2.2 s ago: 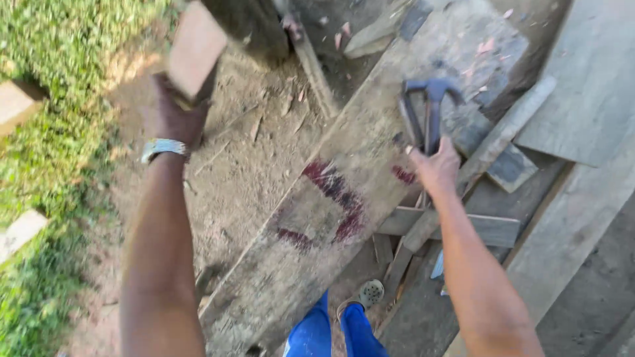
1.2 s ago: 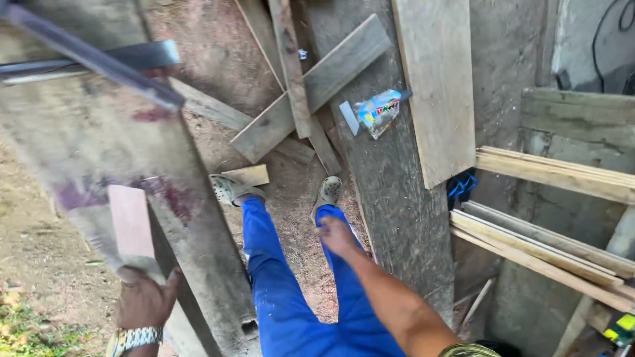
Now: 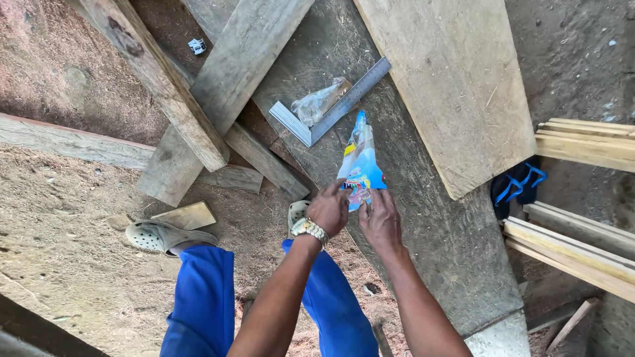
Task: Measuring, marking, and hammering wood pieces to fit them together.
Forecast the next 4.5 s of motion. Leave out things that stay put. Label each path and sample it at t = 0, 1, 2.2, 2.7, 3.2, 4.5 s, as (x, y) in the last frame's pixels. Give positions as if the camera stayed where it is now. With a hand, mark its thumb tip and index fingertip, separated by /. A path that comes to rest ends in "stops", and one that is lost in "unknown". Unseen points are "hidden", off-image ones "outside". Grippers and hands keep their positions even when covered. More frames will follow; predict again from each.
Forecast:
metal try square: (335, 111) (346, 120) (110, 348) outside (10, 313) (63, 277)
blue plastic snack packet: (360, 167) (379, 137) (374, 114) stops
left hand: (346, 203)/(352, 192) (306, 151)/(310, 135) outside outside outside outside
right hand: (365, 203)/(370, 186) (340, 146)/(345, 153) (360, 177)/(358, 170) (309, 219)/(302, 212) (299, 197)/(300, 176) outside

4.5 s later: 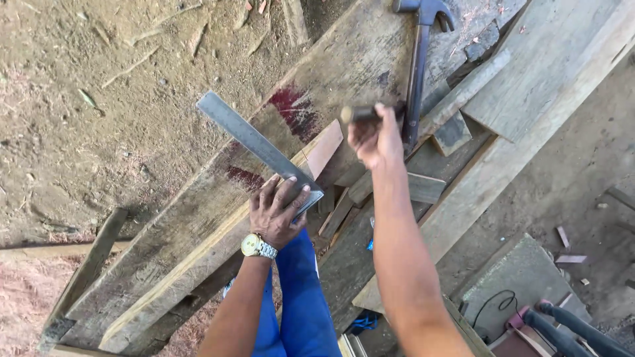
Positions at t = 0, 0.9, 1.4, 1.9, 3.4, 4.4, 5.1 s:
long wood piece with angled cut end: (218, 248) (218, 248) (218, 248) (218, 248) (218, 248) (214, 244) (201, 228)
wide chisel with dark handle: (372, 113) (334, 205) (329, 205) (330, 207) (372, 211) (442, 209) (416, 218)
metal try square: (270, 154) (267, 157) (266, 152) (265, 151) (269, 150) (388, 163) (374, 167)
left hand: (302, 215)/(309, 191) (303, 220)/(307, 195) (305, 224)/(310, 193) (305, 223)/(310, 195) (305, 223)/(309, 194) (287, 214)/(274, 176) (263, 220)/(251, 185)
right hand: (377, 103)/(359, 109) (348, 237)/(348, 210) (343, 234)/(339, 208) (343, 233)/(338, 208) (373, 244)/(382, 215) (411, 219)/(418, 213) (396, 224)/(401, 218)

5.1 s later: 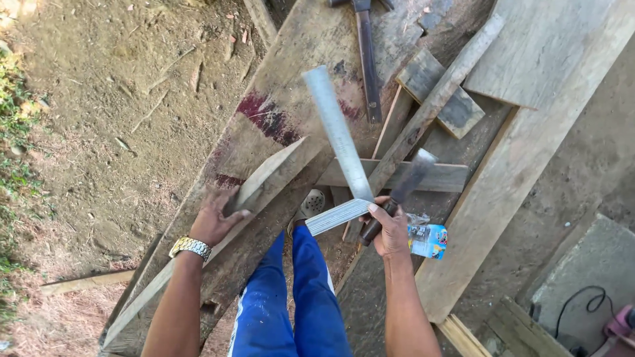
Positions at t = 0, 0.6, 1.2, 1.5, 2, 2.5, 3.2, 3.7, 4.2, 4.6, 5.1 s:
long wood piece with angled cut end: (213, 238) (218, 228) (213, 235) (213, 235) (213, 235) (213, 235) (213, 235) (213, 235) (213, 235) (219, 225) (239, 216)
wide chisel with dark handle: (397, 198) (353, 139) (345, 135) (345, 134) (345, 161) (343, 162) (364, 172) (349, 162) (372, 172) (373, 176) (370, 224)
metal try square: (343, 154) (284, 119) (280, 115) (280, 114) (283, 115) (284, 117) (284, 118) (284, 118) (282, 119) (320, 131) (340, 164)
left hand: (248, 218)/(234, 189) (320, 194)/(317, 151) (311, 185)/(318, 148) (311, 186)/(318, 149) (313, 185)/(318, 148) (312, 186)/(319, 149) (311, 187)/(317, 150) (312, 187)/(318, 150) (310, 189)/(317, 152) (259, 219)/(231, 187) (240, 209)/(235, 198)
right hand: (374, 206)/(380, 200) (330, 159)/(334, 154) (328, 157)/(329, 147) (328, 157)/(329, 146) (349, 174)/(348, 154) (349, 176)/(348, 156) (378, 192)/(372, 172) (351, 172)/(349, 153) (350, 187)/(356, 174) (349, 181)/(349, 175) (352, 221)/(354, 210)

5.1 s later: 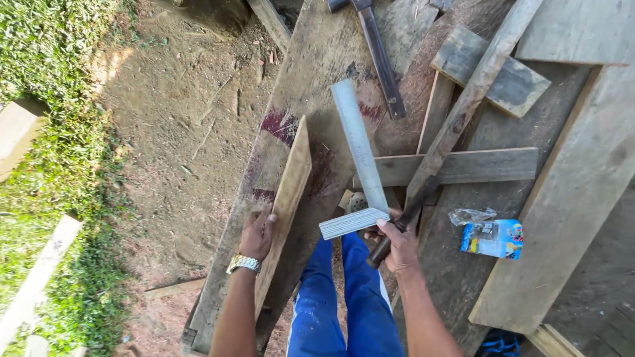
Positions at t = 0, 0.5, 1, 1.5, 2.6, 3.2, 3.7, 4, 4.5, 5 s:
wide chisel with dark handle: (402, 223) (322, 215) (321, 207) (322, 191) (327, 190) stops
metal try square: (363, 164) (283, 167) (287, 162) (287, 160) (294, 145) (294, 150) (292, 148) (293, 149) (292, 153) (294, 157)
left hand: (274, 217)/(270, 207) (271, 168)/(253, 134) (287, 158)/(278, 111) (282, 153)/(277, 111) (283, 151)/(280, 111) (284, 149)/(280, 108) (285, 149)/(282, 109) (285, 148)/(283, 109) (291, 152)/(287, 107) (294, 153)/(289, 107)
right hand: (381, 221)/(384, 209) (304, 218)/(304, 210) (301, 210)/(301, 204) (299, 195)/(303, 189) (306, 196)/(310, 190) (305, 197)/(309, 192) (302, 194)/(305, 189) (303, 196)/(306, 192) stops

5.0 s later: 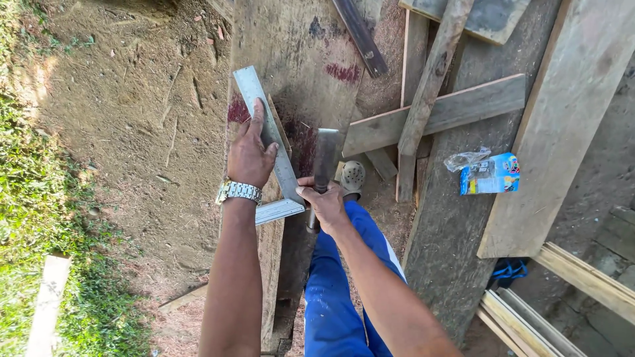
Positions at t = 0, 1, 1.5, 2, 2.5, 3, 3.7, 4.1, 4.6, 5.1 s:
left hand: (275, 148)/(255, 96) (277, 154)/(253, 99) (277, 157)/(250, 101) (277, 159)/(250, 102) (277, 159)/(252, 100) (276, 158)/(252, 101) (272, 158)/(246, 100) (266, 158)/(248, 102) (280, 159)/(248, 101) (286, 161)/(248, 100)
right hand: (299, 190)/(300, 184) (299, 189)/(299, 184) (298, 188)/(299, 183) (294, 187)/(295, 176) (291, 185)/(292, 172) (291, 185)/(291, 172) (299, 189)/(300, 178) (293, 182)/(295, 173) stops

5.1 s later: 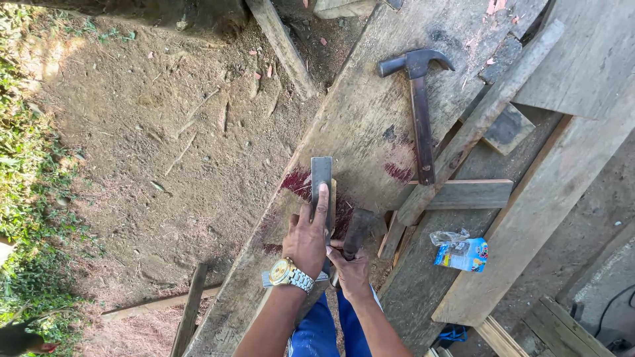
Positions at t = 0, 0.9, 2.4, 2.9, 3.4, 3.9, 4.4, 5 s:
wide chisel with dark handle: (352, 246) (351, 245) (345, 244) (343, 244) (346, 264) (347, 303) (351, 258) (350, 262)
left hand: (339, 246)/(323, 186) (324, 237)/(325, 189) (329, 242)/(335, 188) (328, 241)/(335, 187) (327, 232)/(336, 188) stops
right hand: (328, 250)/(329, 243) (328, 250)/(328, 243) (344, 257)/(344, 234) (340, 260)/(345, 234) (343, 275)/(345, 251) (346, 305)/(343, 285) (349, 264)/(350, 239) (348, 267)/(348, 242)

